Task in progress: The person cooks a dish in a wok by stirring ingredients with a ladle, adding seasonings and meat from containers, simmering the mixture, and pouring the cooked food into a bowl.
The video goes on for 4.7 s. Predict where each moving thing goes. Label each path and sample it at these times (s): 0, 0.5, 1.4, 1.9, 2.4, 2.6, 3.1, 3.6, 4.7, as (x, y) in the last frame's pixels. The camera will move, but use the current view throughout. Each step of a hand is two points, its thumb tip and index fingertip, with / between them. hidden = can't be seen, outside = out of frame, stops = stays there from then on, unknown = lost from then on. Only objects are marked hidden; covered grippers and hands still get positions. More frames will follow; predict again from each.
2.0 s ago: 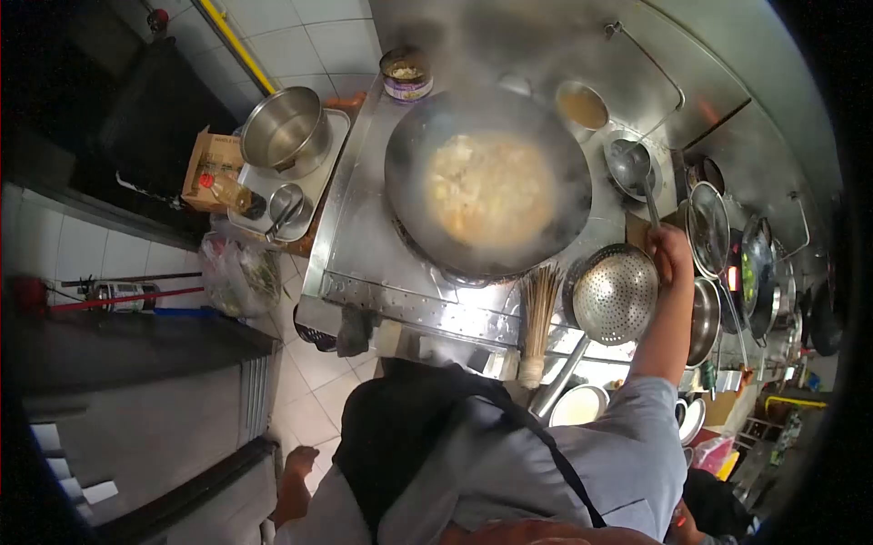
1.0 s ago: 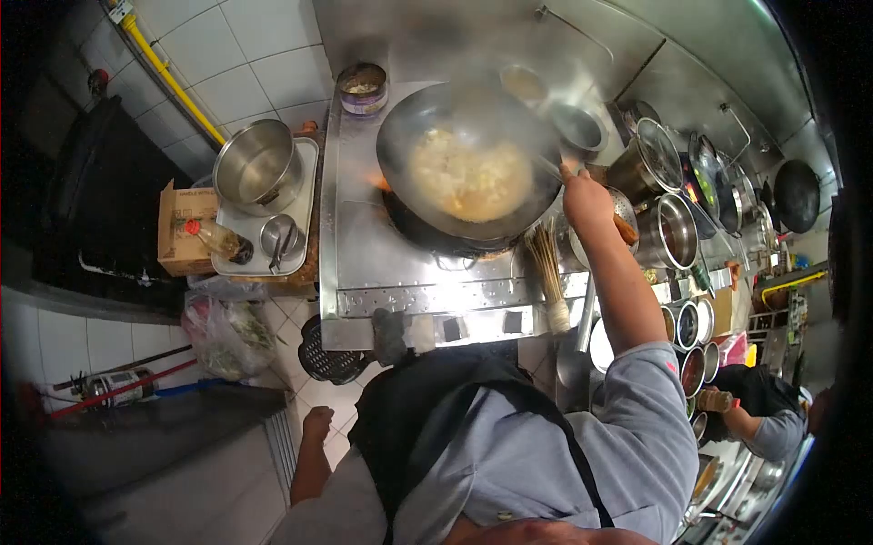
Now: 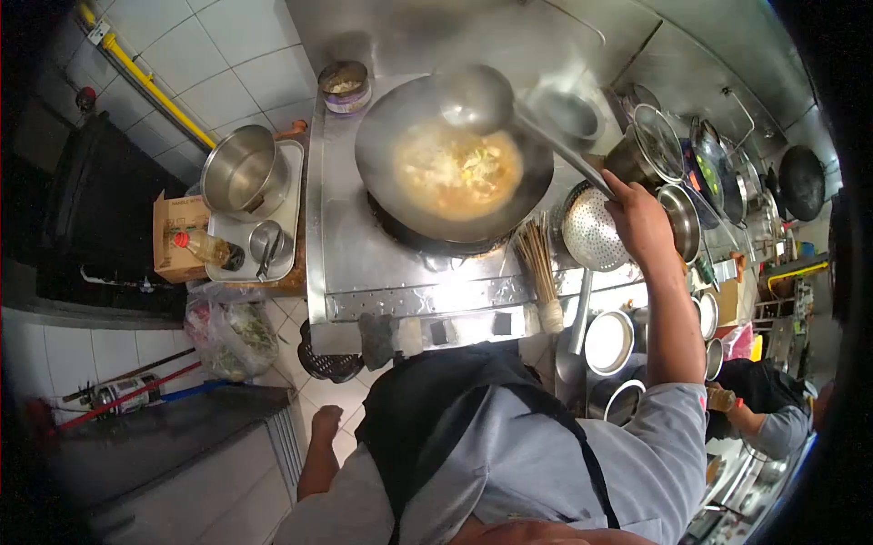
long steel ladle with wooden grip: (525, 123) (537, 149) (588, 326) (613, 345) (629, 347) (650, 347) (660, 345) (667, 352) (652, 155)
right hand: (614, 205)/(608, 171) (715, 256)/(708, 210) (801, 411)/(812, 375) unknown

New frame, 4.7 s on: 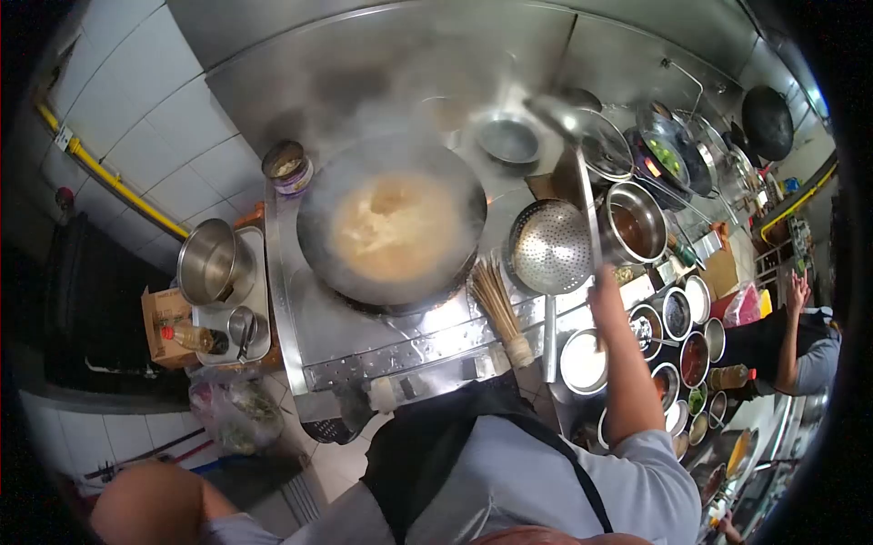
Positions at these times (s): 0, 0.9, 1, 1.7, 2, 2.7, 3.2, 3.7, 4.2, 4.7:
long steel ladle with wooden grip: (581, 163) (476, 130) (470, 128) (530, 154) (541, 147) (524, 187) (415, 352) (636, 413) (651, 451) (653, 457)
right hand: (601, 285)/(605, 270) (490, 155)/(492, 159) (484, 153)/(486, 158) (535, 167)/(535, 171) (570, 176)/(573, 182) (531, 276)/(540, 268) (545, 477)/(555, 462) (651, 490)/(656, 485) (665, 483)/(661, 480) (664, 486)/(658, 481)

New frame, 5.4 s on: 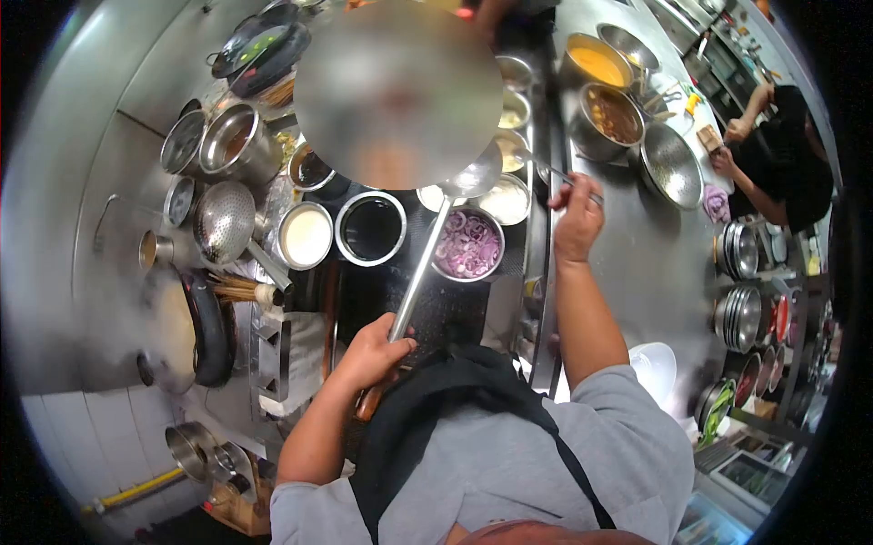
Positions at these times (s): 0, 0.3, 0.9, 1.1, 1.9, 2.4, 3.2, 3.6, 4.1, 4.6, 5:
long steel ladle with wooden grip: (445, 211) (340, 228) (171, 348) (162, 346) (156, 330) (165, 315) (166, 341) (159, 334) (182, 370) (266, 240) (305, 233)
small metal seasoning spoon: (543, 165) (512, 202) hidden hidden hidden hidden hidden hidden hidden hidden hidden
left hand: (412, 343)/(405, 334) (365, 344)/(359, 335) (210, 351)/(214, 342) (222, 378)/(225, 364) (352, 468)/(358, 467) (348, 446)/(354, 446) (342, 469)/(347, 468) (330, 479)/(332, 478) (217, 460)/(216, 456) (295, 326)/(307, 324) (313, 263)/(322, 260)
right hand: (577, 180)/(561, 177) (533, 220)/(524, 197) (212, 382)/(217, 374) (214, 365)/(206, 348) (198, 332)/(194, 321) (195, 314)/(191, 303) (204, 326)/(189, 314) (197, 350)/(192, 334) (190, 379)/(193, 370) (328, 333)/(327, 307) (370, 304)/(361, 272)

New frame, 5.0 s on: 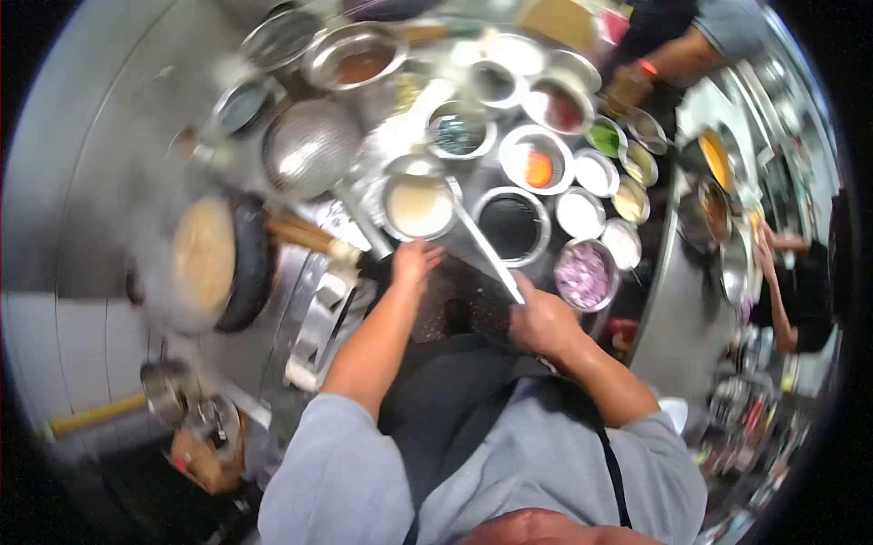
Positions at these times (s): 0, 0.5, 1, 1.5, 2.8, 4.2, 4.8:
long steel ladle with wooden grip: (460, 211) (479, 227) (446, 220) (448, 221) (436, 224) (452, 217) (465, 209)
left hand: (418, 236)/(424, 235) (413, 234)/(420, 235) (424, 232)/(425, 230) (426, 232)/(427, 228) (417, 228)/(412, 226) (427, 226)/(419, 216) (424, 222)/(413, 216)
right hand: (521, 315)/(516, 277) (517, 347)/(514, 311) (515, 333)/(509, 283) (503, 323)/(500, 283) (516, 328)/(509, 285) (516, 316)/(507, 273) (525, 317)/(523, 272)

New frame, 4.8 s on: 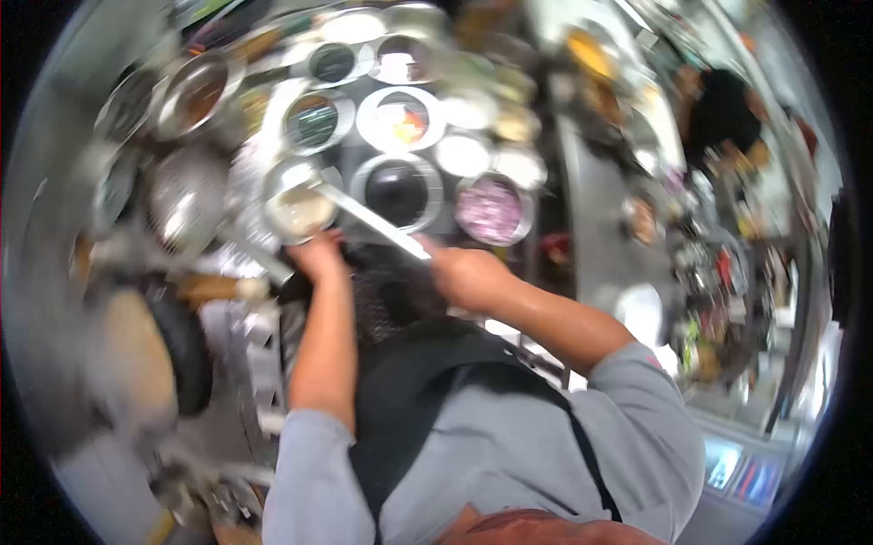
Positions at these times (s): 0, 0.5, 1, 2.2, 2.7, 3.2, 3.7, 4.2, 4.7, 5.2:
long steel ladle with wooden grip: (338, 198) (329, 209) (326, 210) (335, 205) (325, 204) (326, 190) (333, 207) (330, 188) (327, 194) (317, 227)
left hand: (312, 227)/(301, 225) (300, 231)/(290, 228) (312, 228)/(297, 227) (306, 227)/(295, 223) (313, 224)/(298, 222) (311, 227)/(294, 226) (311, 225)/(289, 222) (304, 228)/(286, 219) (297, 232)/(276, 221) (302, 236)/(281, 229)
right hand: (444, 278)/(422, 235) (460, 262)/(424, 228) (438, 267)/(410, 232) (472, 246)/(437, 212) (448, 256)/(417, 224) (446, 255)/(420, 218) (461, 258)/(431, 223) (441, 259)/(412, 217) (418, 260)/(402, 229) (418, 261)/(395, 256)

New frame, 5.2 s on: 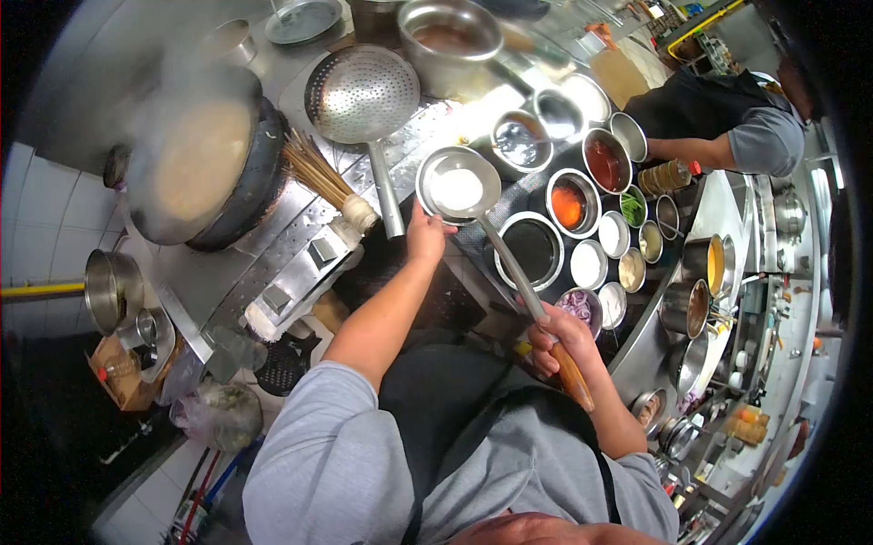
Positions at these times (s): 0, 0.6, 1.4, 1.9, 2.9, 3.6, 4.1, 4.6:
long steel ladle with wooden grip: (491, 232) (331, 169) (204, 148) (210, 114) (188, 114) (166, 171) (213, 148) (484, 190)
left hand: (438, 214)/(424, 192) (342, 321)/(338, 299) (292, 433)/(296, 433) (276, 398)/(277, 396) (239, 346)/(228, 347) (214, 369)/(204, 364) (223, 377)/(214, 355) (438, 280)/(443, 278)
right hand: (544, 323)/(522, 303) (447, 281)/(414, 242) (236, 194)/(236, 179) (254, 167)/(254, 138) (261, 165)/(257, 138) (208, 229)/(213, 218) (266, 205)/(278, 190) (522, 313)/(526, 271)

